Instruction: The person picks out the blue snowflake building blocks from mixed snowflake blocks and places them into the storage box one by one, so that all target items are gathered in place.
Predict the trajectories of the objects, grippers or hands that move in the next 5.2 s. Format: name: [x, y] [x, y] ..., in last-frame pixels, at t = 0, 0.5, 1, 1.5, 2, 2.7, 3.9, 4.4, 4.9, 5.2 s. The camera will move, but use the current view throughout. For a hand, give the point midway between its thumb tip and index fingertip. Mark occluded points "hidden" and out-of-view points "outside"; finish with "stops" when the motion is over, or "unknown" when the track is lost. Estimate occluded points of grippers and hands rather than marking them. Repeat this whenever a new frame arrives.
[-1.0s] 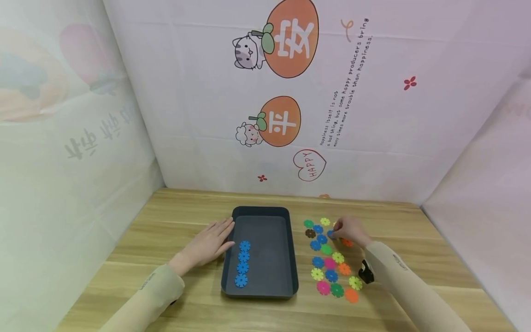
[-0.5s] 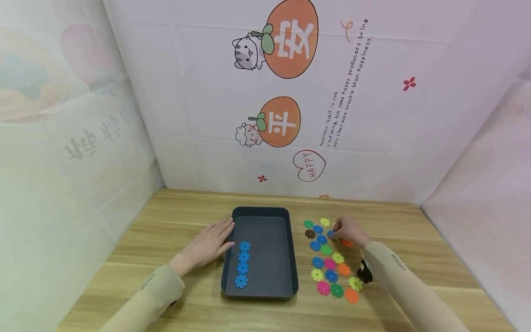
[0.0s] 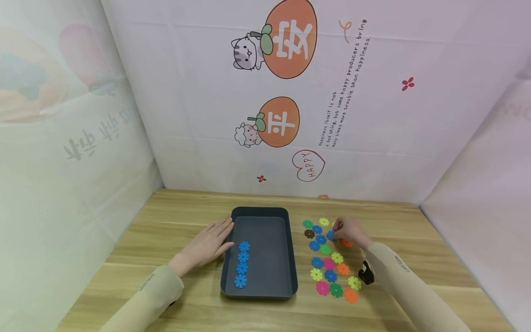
blue snowflake block: [330, 235] [327, 231] [300, 222] [275, 225] [254, 233] [248, 237] [244, 237] stops
right hand: [339, 235] [334, 229] [309, 220] [283, 222] [261, 228] [255, 232] [251, 230] [262, 226] [296, 223] [316, 229]

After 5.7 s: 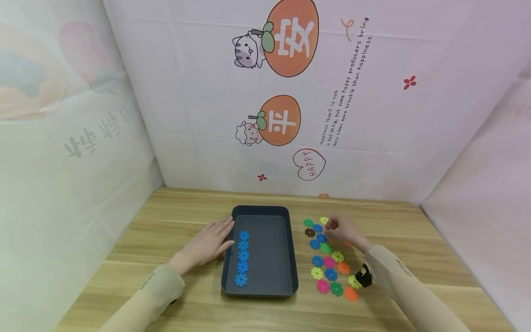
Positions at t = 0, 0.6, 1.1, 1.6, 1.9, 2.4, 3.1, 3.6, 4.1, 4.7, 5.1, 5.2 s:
blue snowflake block: [318, 228] [318, 228] [316, 227] [316, 228] [317, 228] [317, 227] [316, 228] [301, 233] [288, 244] [274, 262] [268, 274] [267, 275]
right hand: [331, 231] [327, 230] [324, 231] [324, 231] [324, 230] [326, 229] [324, 227] [311, 232] [298, 242] [283, 259] [275, 269] [275, 270]

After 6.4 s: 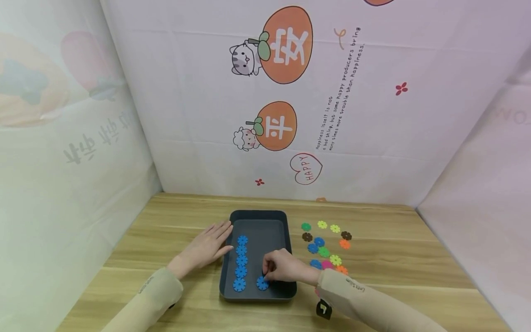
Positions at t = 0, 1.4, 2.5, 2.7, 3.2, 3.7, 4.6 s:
blue snowflake block: [319, 242] [319, 242] [318, 241] [318, 241] [318, 240] [307, 238] [281, 251]
right hand: [270, 276] [327, 240] [326, 242] [327, 242] [327, 239] [317, 237] [291, 249]

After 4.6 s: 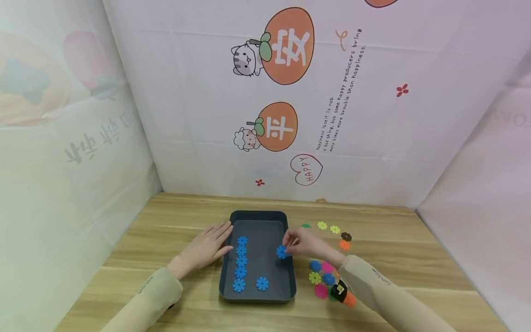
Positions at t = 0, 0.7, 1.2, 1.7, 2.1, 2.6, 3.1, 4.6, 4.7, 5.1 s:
blue snowflake block: [281, 252] [268, 264] [266, 269] [263, 271] stops
blue snowflake block: [312, 249] [312, 249] [312, 249] [312, 249] [312, 249] [312, 249] [312, 249] [309, 243] [304, 240] [279, 245]
right hand: [291, 250] [276, 261] [274, 265] [271, 266] [270, 265] [293, 242] [317, 243] [316, 239] [312, 237] [288, 241]

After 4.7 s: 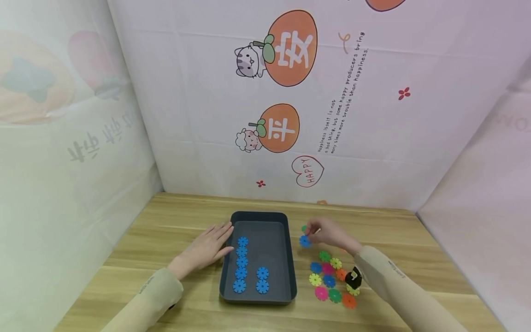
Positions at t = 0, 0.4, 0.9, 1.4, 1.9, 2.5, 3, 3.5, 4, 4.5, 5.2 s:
blue snowflake block: [304, 242] [280, 246] [267, 256] [263, 259] stops
blue snowflake block: [329, 281] [329, 281] [329, 281] [329, 281] [329, 281] [329, 281] [329, 281] [329, 281] [327, 278] [327, 278] [313, 256]
right hand: [313, 238] [289, 242] [274, 250] [270, 254] [271, 255] [298, 242] [327, 264] [337, 282] [334, 281] [334, 281] [321, 255]

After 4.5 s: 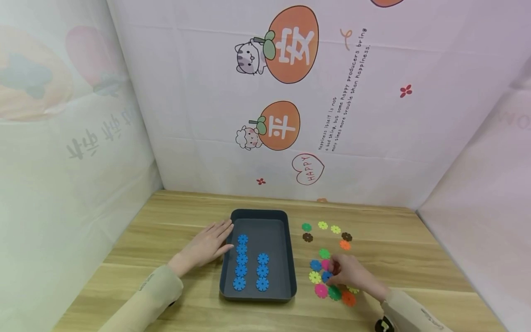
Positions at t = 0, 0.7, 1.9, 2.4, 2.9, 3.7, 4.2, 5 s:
blue snowflake block: [327, 277] [313, 255] [266, 245] [264, 247] stops
right hand: [334, 279] [321, 253] [275, 242] [273, 244] [275, 240] [318, 255] [321, 267] [323, 268]

